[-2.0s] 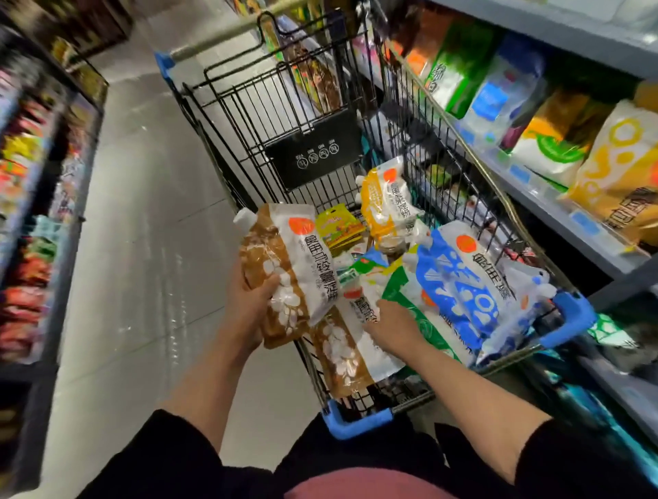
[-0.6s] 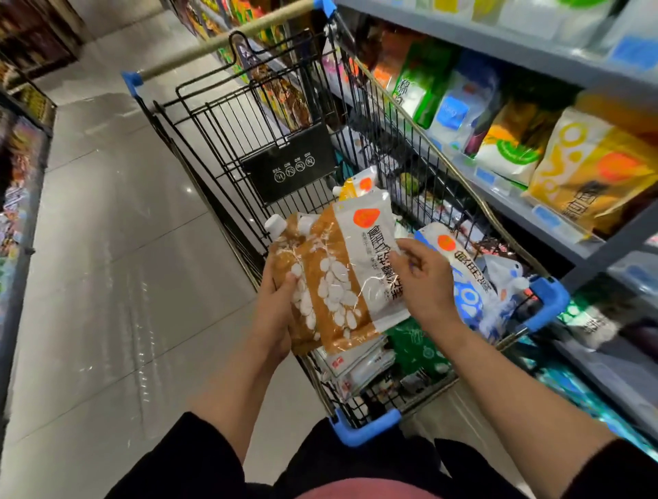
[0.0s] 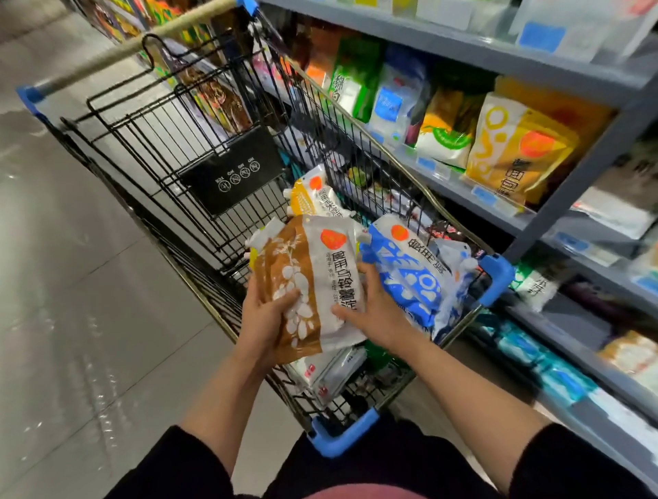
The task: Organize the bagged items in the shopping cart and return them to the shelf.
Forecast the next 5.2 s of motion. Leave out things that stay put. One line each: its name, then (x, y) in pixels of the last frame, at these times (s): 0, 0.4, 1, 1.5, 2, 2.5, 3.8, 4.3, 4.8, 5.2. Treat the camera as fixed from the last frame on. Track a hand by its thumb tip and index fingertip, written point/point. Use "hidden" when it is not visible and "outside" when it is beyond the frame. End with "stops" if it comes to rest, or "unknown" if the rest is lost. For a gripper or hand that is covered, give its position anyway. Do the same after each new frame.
brown and white potato starch pouch: (261, 273) (269, 283) (270, 277) (272, 270) (309, 254) (307, 259) (253, 272) (257, 279) (233, 221) (428, 227)
brown and white potato starch pouch: (311, 286) (313, 298) (319, 294) (326, 284) (336, 267) (324, 265) (268, 283) (274, 293) (256, 234) hidden
blue and white edible alkali pouch: (452, 278) (452, 278) (452, 278) (455, 259) (361, 299) (358, 302) (313, 281) (318, 289) (314, 240) (541, 328)
blue and white edible alkali pouch: (406, 268) (406, 268) (406, 268) (406, 268) (406, 268) (406, 268) (392, 254) (372, 273) (421, 206) outside
left hand: (301, 291)/(281, 263) (303, 302)/(280, 277) (309, 299)/(285, 271) (313, 294)/(282, 253) (332, 272)/(318, 240) (355, 286)/(316, 247) (290, 289)/(271, 271) (295, 296)/(273, 278) (284, 253)/(261, 235) (471, 300)/(465, 251)
right hand: (331, 306)/(347, 269) (399, 277)/(420, 263) (458, 283)/(463, 252) (470, 308)/(456, 294) (356, 235)/(380, 229) (335, 231)/(353, 228) (401, 266)/(405, 262) (363, 301)/(396, 275) (418, 220)/(441, 207) outside

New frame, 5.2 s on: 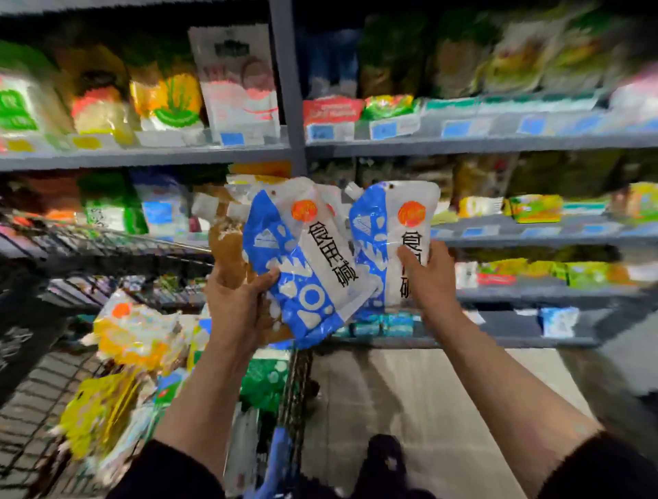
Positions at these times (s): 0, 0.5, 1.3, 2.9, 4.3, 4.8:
brown and white potato starch pouch: (226, 252) (355, 272) (342, 322) (328, 300) hidden (324, 308)
blue and white edible alkali pouch: (306, 259) (428, 276) (384, 315) (361, 295) (374, 258) (373, 261)
blue and white edible alkali pouch: (393, 242) (479, 257) (404, 307) (373, 254) (360, 249) (360, 249)
left hand: (277, 276)/(257, 254) (390, 288)/(370, 272) (366, 335)/(358, 330) (349, 307)/(339, 304) unknown
right hand: (401, 247)/(408, 242) (485, 256)/(485, 258) (411, 309)/(413, 311) (378, 268)/(369, 262) (385, 267)/(382, 268) (369, 278)/(370, 269)

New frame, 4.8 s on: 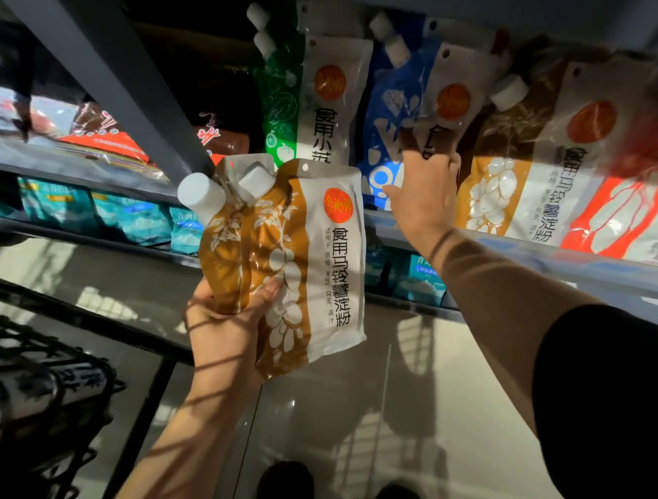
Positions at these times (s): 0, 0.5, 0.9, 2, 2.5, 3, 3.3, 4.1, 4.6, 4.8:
brown and white potato starch pouch: (224, 255) (301, 269) (414, 286) (424, 256) (424, 237) (481, 181) (531, 165) (566, 158) (540, 156) (540, 153)
brown and white potato starch pouch: (306, 262) (403, 289) (591, 241) (558, 153) (558, 153) (558, 153) hidden hidden hidden hidden
blue and white edible alkali pouch: (424, 129) (441, 130) stops
left hand: (281, 280)/(263, 262) (368, 305)/(351, 279) (431, 292)/(419, 276) (439, 259)/(417, 256) (425, 241)/(418, 227) (462, 212)/(490, 203) (512, 169)/(521, 180) (507, 192)/(493, 168) (500, 220)/(491, 179) (498, 219)/(488, 173)
right hand: (393, 177)/(403, 153) (420, 288)/(434, 264) (616, 257)/outside (559, 209)/(584, 167) (511, 220)/(524, 151) (535, 216)/(531, 178) (613, 202)/(607, 188) (579, 211)/(621, 216) (534, 232)/(587, 214) (537, 226)/(593, 204)

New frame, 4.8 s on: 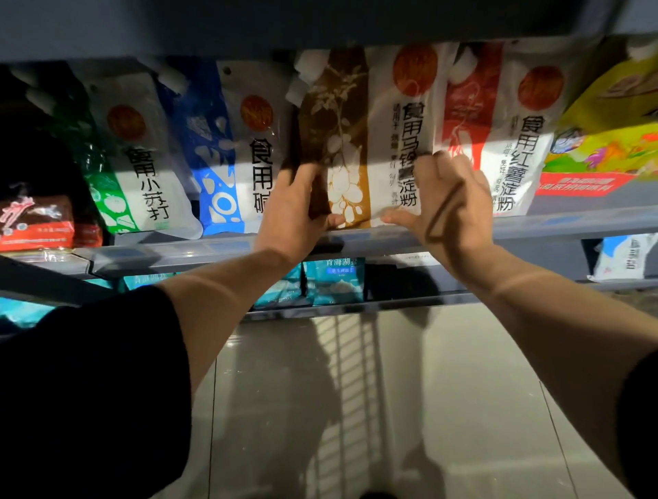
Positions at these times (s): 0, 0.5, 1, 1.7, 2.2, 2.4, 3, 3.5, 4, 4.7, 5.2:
brown and white potato starch pouch: (370, 139) (361, 152) (366, 190) stops
left hand: (343, 215)/(321, 172) (313, 217)/(306, 184) (328, 263)/(359, 203) unknown
right hand: (381, 211)/(423, 177) (401, 209)/(418, 205) (371, 266)/(374, 207) unknown

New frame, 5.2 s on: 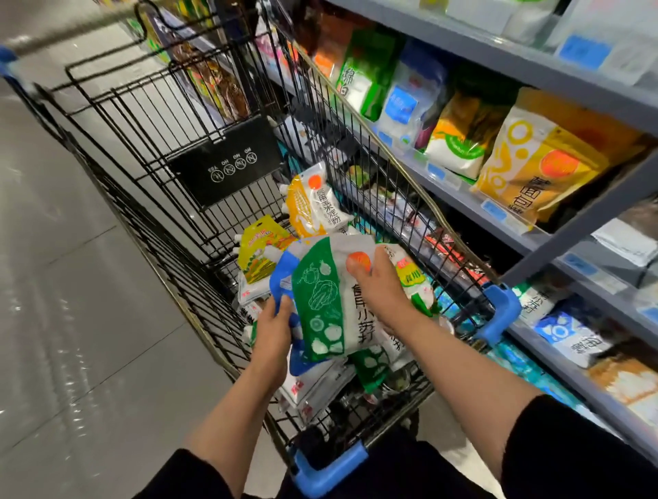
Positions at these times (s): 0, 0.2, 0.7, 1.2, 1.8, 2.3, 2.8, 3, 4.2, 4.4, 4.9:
blue and white edible alkali pouch: (286, 298) (286, 307) (259, 288) (246, 288) (317, 217) (611, 281) (552, 350) (529, 346) (470, 320) (472, 321) (486, 326)
green and white baking soda pouch: (334, 296) (321, 308) (306, 309) (291, 306) (367, 267) outside (600, 400) (567, 384) (490, 345) (493, 347) (511, 354)
green and white baking soda pouch: (378, 358) (378, 358) (374, 317) (369, 327) (499, 293) outside outside (654, 409) (549, 302) stops
left hand: (286, 295)/(299, 287) (280, 290)/(303, 289) (289, 313)/(273, 295) (277, 308)/(256, 293) (342, 264)/(336, 237) (605, 351)/(622, 317) (572, 393)/(548, 370) (543, 379)/(530, 361) (469, 343)/(473, 333) (478, 344)/(475, 334) (493, 349)/(491, 340)
right hand: (352, 257)/(358, 253) (335, 266)/(354, 252) (375, 297)/(394, 290) (371, 334)/(388, 317) (494, 286)/(504, 297) outside outside (625, 403)/(638, 412) (533, 319)/(562, 319) (533, 331)/(537, 321) (518, 353)/(524, 347)

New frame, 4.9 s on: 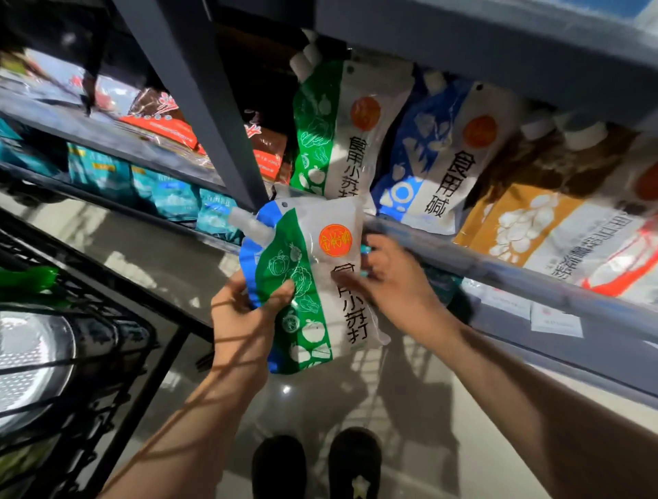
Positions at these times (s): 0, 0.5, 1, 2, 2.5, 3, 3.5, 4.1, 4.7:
blue and white edible alkali pouch: (257, 247) (278, 285) (262, 297) (275, 287) (290, 291) (426, 221) (446, 163) (430, 178) (430, 178)
green and white baking soda pouch: (314, 283) (400, 235) (344, 129) stops
left hand: (292, 284)/(281, 269) (252, 273)/(257, 290) (238, 286)/(245, 299) (251, 276)/(256, 283) (264, 282)/(272, 291) (388, 223)/(395, 209) (358, 228)/(359, 172) (339, 250)/(358, 188) unknown
right hand: (326, 273)/(347, 250) (394, 238)/(403, 220) (368, 168)/(369, 168) (376, 207)/(331, 188) (338, 217)/(325, 192) (423, 267)/(446, 229) (425, 204)/(476, 190) (394, 245)/(403, 211) unknown

